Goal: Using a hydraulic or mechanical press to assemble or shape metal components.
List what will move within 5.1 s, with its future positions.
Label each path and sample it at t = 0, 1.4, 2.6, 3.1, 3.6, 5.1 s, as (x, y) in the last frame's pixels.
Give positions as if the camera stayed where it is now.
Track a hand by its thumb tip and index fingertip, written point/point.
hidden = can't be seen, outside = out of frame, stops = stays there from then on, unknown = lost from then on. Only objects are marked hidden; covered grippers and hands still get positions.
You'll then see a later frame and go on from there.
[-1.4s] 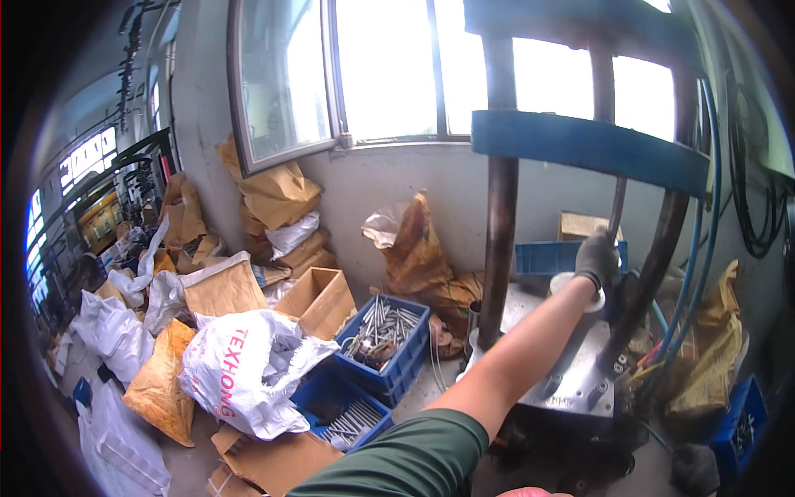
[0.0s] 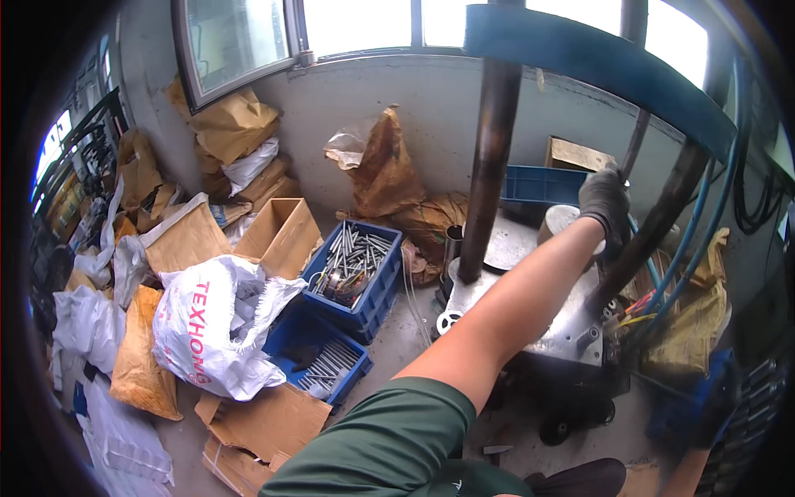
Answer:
steel shaft with fitted wheel: (617, 186) (535, 339) outside hidden hidden hidden
press lever with ball knob: (658, 385) (661, 415) stops
left hand: (621, 186)/(617, 178) (526, 310)/(546, 324) (543, 420)/(546, 418) (527, 423)/(533, 419) (519, 424)/(522, 422) (493, 400)/(496, 397)
right hand: (725, 372)/(729, 360) (685, 412)/(690, 405) outside unknown

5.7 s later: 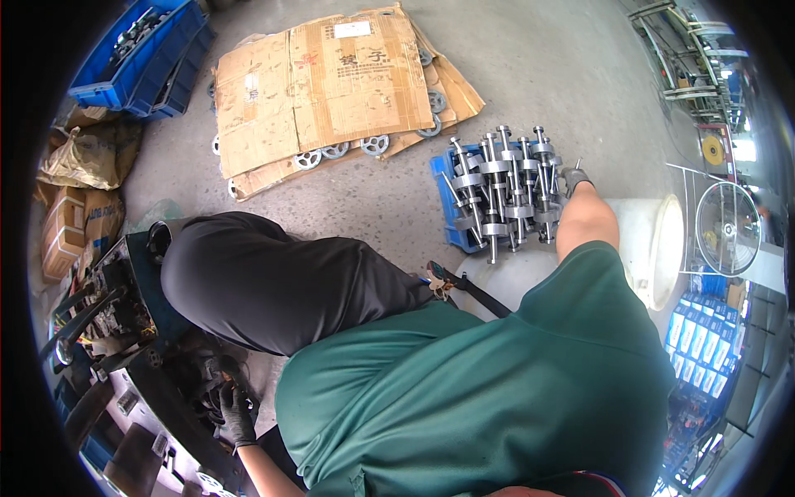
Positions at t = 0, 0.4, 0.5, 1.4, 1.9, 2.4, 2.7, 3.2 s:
steel shaft with fitted wheel: (574, 184) (553, 176) (550, 171) hidden hidden hidden hidden hidden
left hand: (239, 390)/(234, 383) (240, 393)/(236, 386) (243, 394)/(237, 386) (196, 482)/(171, 470) unknown
right hand: (549, 165)/(559, 171) (534, 158)/(558, 157) (534, 159)/(557, 158) (191, 137)/(173, 145) (191, 320)/(191, 320) (198, 355)/(195, 351) (191, 322)/(188, 315) (184, 279)/(184, 283)

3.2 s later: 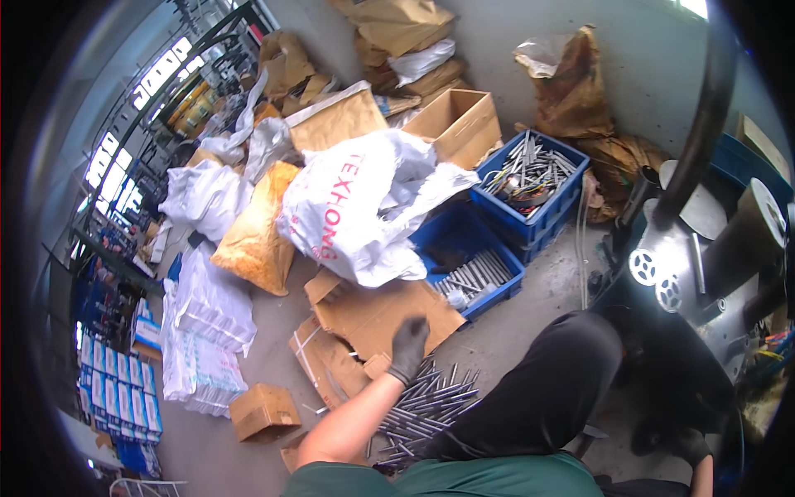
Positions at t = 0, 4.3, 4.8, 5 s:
left hand: (426, 330)/(423, 324) (678, 401)/(675, 390) (709, 358)/(709, 359) (711, 342)/(710, 346)
right hand: (673, 441)/(673, 432) (699, 416)/(696, 411) (703, 394)/(711, 387) (739, 369)/(747, 363)

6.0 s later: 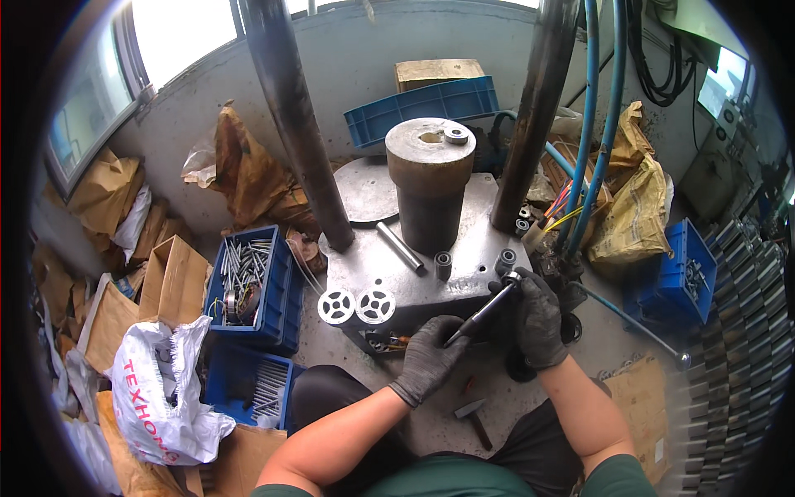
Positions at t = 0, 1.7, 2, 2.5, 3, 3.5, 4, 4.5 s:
steel shaft: (479, 314) hidden hidden (420, 246) (414, 260) (456, 299) (501, 341) (501, 355)
left hand: (465, 335)/(460, 325) (377, 286)/(385, 284) (379, 287)/(384, 285) (385, 285)/(397, 286) (381, 286)/(386, 284) (387, 288)/(395, 287) (499, 348)/(495, 336) (517, 371)/(514, 345)
right hand: (526, 282)/(516, 270) (424, 233)/(409, 217) (409, 247)/(387, 226) (420, 241)/(396, 227) (409, 241)/(400, 229) (384, 341)/(385, 332) (471, 327)/(476, 298) (548, 335)/(541, 313)

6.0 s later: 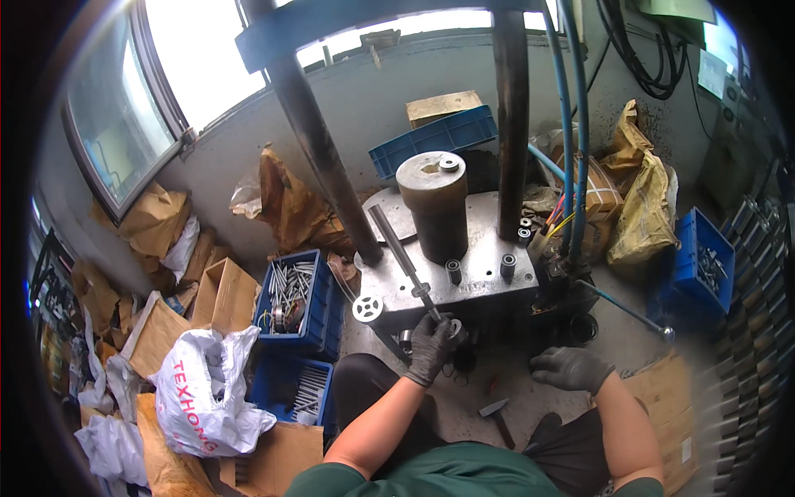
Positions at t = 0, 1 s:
steel shaft: (431, 308) (410, 134)
spoked metal wheel: (451, 329) (440, 148)
steel sleeve tube: (393, 241) (387, 79)
left hand: (448, 318)/(452, 316) (429, 144)/(418, 139)

